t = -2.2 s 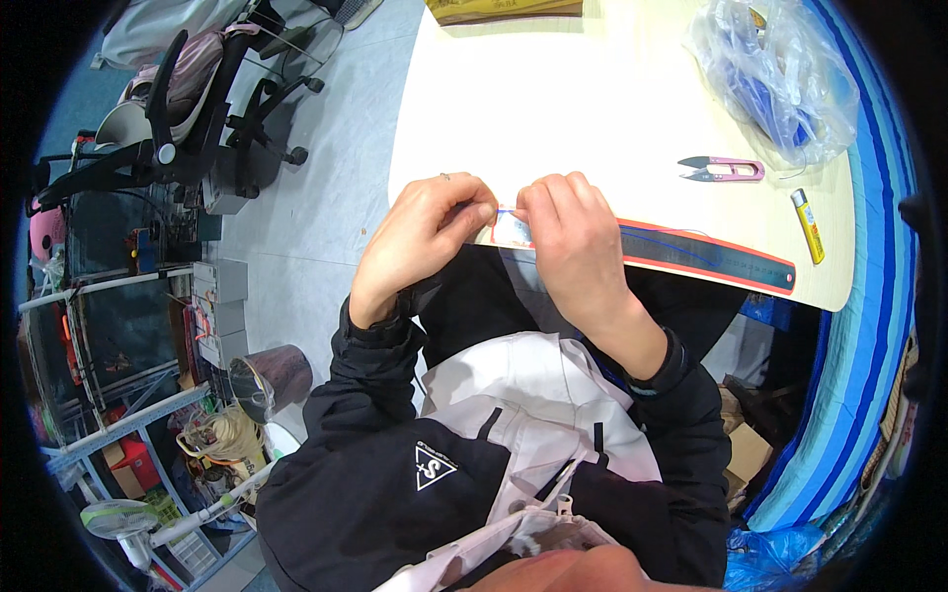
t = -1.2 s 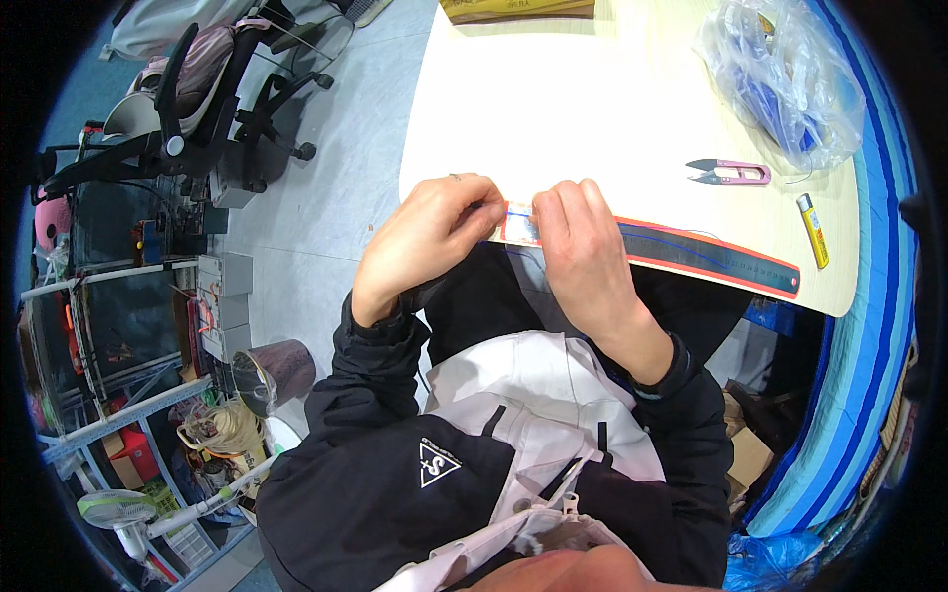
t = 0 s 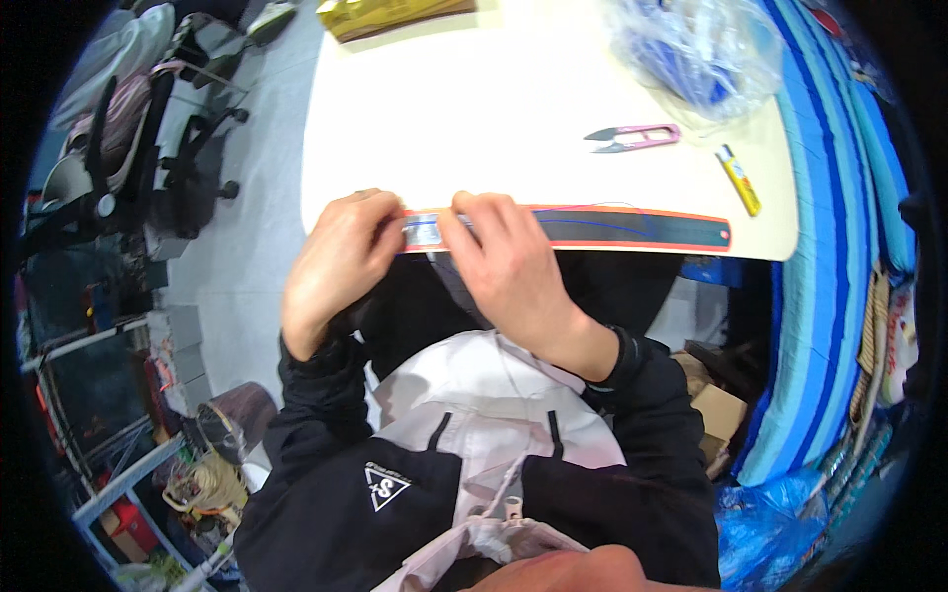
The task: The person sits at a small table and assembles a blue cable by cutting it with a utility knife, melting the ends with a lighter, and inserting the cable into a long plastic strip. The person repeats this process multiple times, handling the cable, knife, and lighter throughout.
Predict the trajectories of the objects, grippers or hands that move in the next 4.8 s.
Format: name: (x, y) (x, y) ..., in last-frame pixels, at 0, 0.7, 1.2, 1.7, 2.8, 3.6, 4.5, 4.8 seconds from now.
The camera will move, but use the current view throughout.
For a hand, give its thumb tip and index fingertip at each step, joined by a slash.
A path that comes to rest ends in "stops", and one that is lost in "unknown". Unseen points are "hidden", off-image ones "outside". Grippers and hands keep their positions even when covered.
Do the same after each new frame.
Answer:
thin blue cord: (462, 221) (538, 225) (523, 218) (516, 216) (513, 217) (507, 219) (528, 224) (530, 221)
right hand: (456, 255)/(453, 220) (631, 266)/(643, 231) (435, 305)/(435, 266) (398, 265)/(389, 257) (397, 307)/(390, 303) (390, 325)/(382, 319) (621, 259)/(634, 232) (624, 256)/(641, 225)

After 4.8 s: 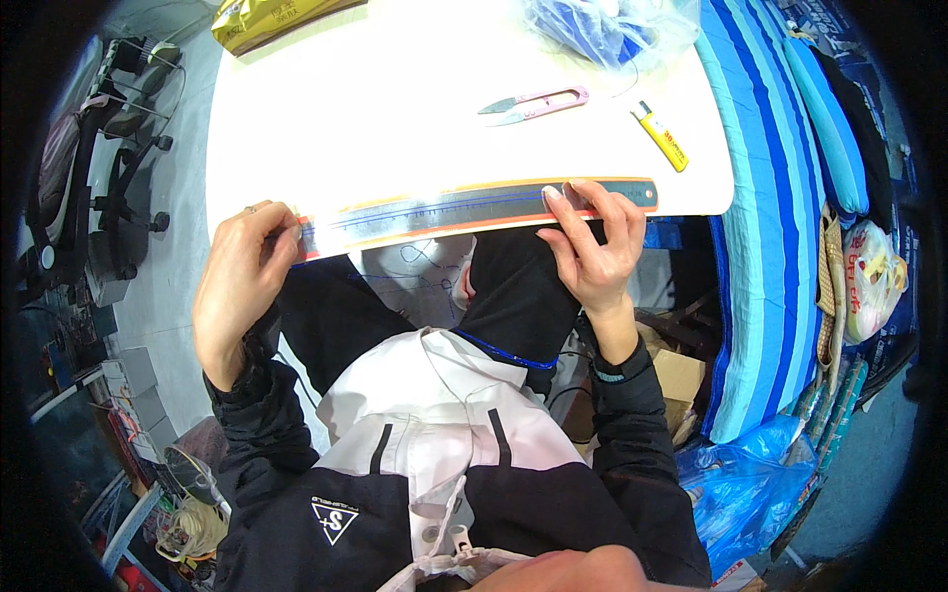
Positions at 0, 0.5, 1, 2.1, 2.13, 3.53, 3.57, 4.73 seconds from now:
thin blue cord: (432, 209) (418, 209) (419, 203) (410, 205) (410, 207) (320, 227) stops
left hand: (288, 232)/(285, 239) (295, 231)/(296, 229) (296, 224)/(291, 225) (293, 228)/(292, 231) (294, 227)/(293, 229) (303, 227)/(305, 227) stops
right hand: (542, 231)/(555, 197) (348, 321)/(342, 269) (301, 282)/(298, 273) (333, 329)/(329, 301) (335, 333)/(328, 305) (339, 230)/(335, 227) stops

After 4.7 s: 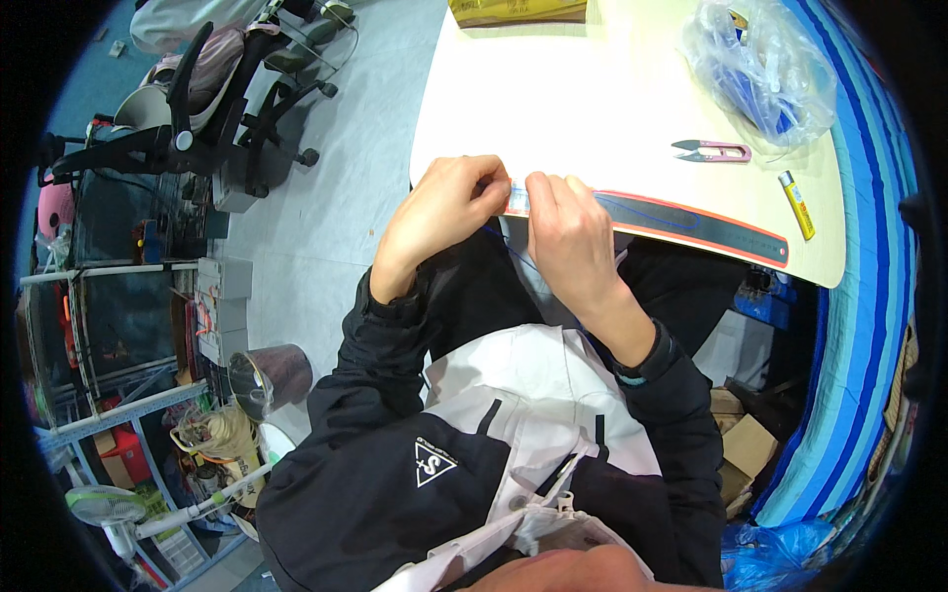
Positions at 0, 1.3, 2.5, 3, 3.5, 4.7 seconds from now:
thin blue cord: (520, 197) (613, 202) (607, 198) (607, 199) (608, 199) (590, 197)
right hand: (537, 204)/(535, 199) (719, 241)/(713, 219) (466, 240)/(478, 216) (486, 235)/(490, 229) (462, 264)/(465, 260) (614, 246)/(615, 240)

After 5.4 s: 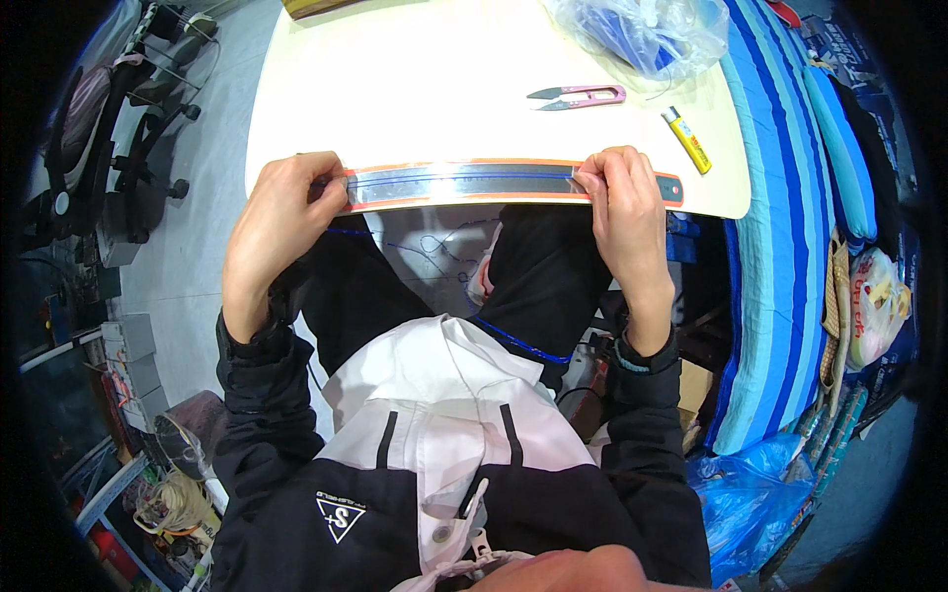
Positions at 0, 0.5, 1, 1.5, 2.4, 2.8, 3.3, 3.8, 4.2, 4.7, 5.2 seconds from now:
thin blue cord: (459, 176) (466, 176) (357, 182) (407, 250) (454, 266) (452, 263) (469, 256) (459, 243) (475, 262) (469, 289) (468, 300)
left hand: (338, 178)/(333, 191) (338, 180)/(335, 189) (336, 182)/(337, 189) (391, 253)/(396, 256) (435, 281)/(438, 277) (436, 274)/(439, 273) (463, 275)/(476, 278) (440, 254)/(465, 247) (433, 271)/(447, 275) (434, 305)/(444, 310) (427, 304)/(441, 304)
right hand: (583, 177)/(594, 172) (597, 173)/(602, 166) (347, 192)/(346, 160) (424, 247)/(425, 254) (470, 265)/(471, 276) (463, 264)/(469, 276) (517, 208)/(487, 199) (488, 250)/(478, 250) (489, 263)/(502, 246) (486, 290)/(486, 282) (488, 325)/(471, 320)

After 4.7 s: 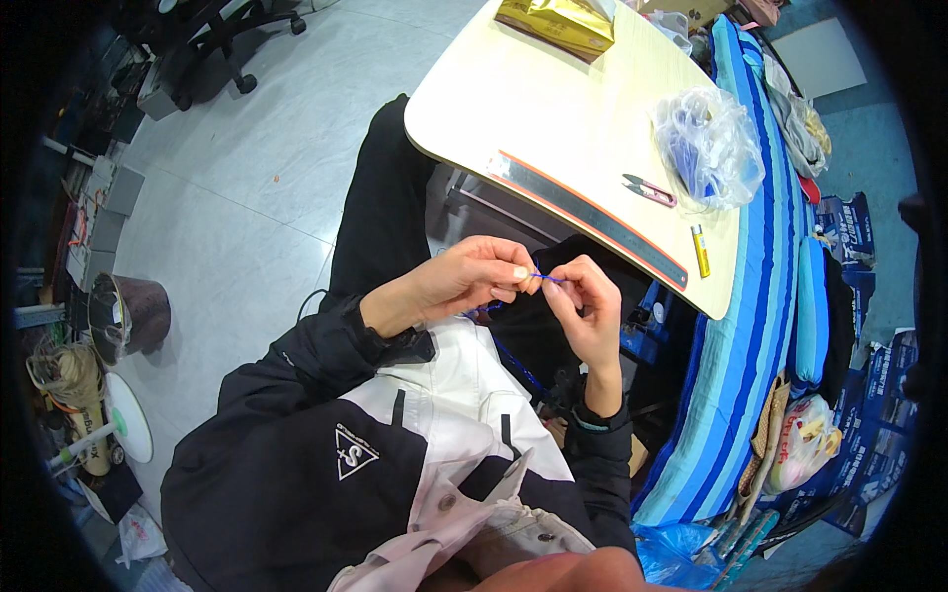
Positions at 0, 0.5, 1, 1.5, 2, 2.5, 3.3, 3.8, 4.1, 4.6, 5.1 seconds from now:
thin blue cord: (544, 277) (542, 283) (549, 286) (550, 291) (563, 278) (554, 258) (552, 244) (587, 288) (591, 276) (524, 322) (541, 248)
left hand: (522, 273)/(526, 281) (515, 271)/(522, 277) (522, 283)/(524, 294) (523, 286)/(521, 288) (545, 291)/(550, 298) (543, 272)/(544, 286) (540, 268)/(539, 280) (537, 309)/(537, 305) (531, 298)/(527, 294) (518, 275)/(515, 275) (526, 288)/(528, 297)
right hand: (548, 287)/(549, 281) (542, 311)/(532, 302) (545, 306)/(541, 297) (625, 294)/(574, 273) (645, 221)/(579, 231) (640, 204)/(575, 220) (636, 208)/(569, 210) (704, 240)/(663, 263) (735, 267)/(693, 274) (552, 498)/(520, 447) (641, 253)/(661, 237)

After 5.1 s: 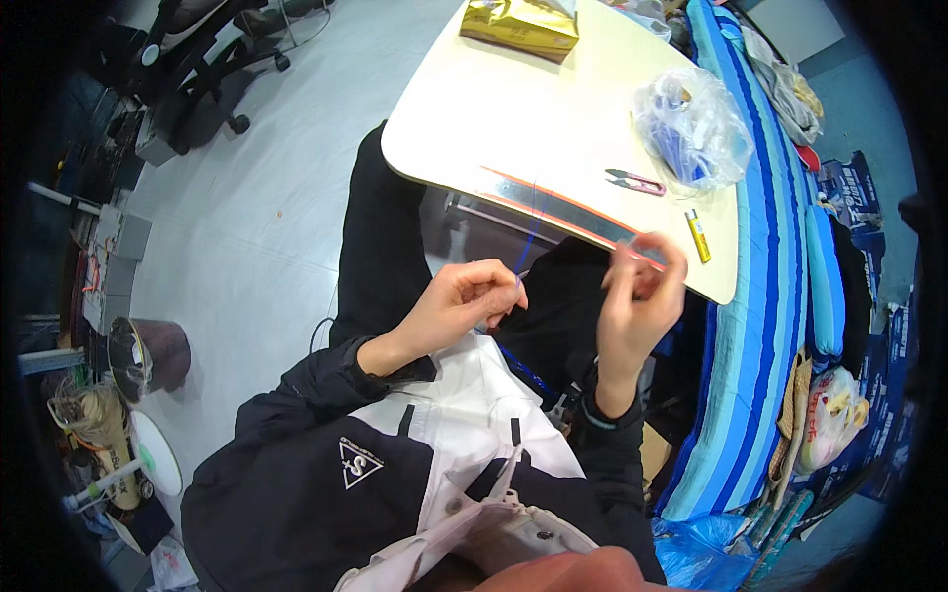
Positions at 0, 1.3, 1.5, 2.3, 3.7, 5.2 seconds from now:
thin blue cord: (526, 255) (513, 289) (515, 271) (519, 290) (351, 211) (547, 225)
left hand: (515, 296)/(519, 304) (497, 288)/(502, 280) (461, 246)/(452, 246) (339, 125)/(346, 124) (315, 105)/(312, 103) (457, 178)/(455, 180)
right hand: (627, 246)/(645, 228) (524, 295)/(516, 305) (568, 288)/(558, 299) (728, 278)/(712, 302) (396, 208)/(396, 193) (635, 253)/(635, 259)

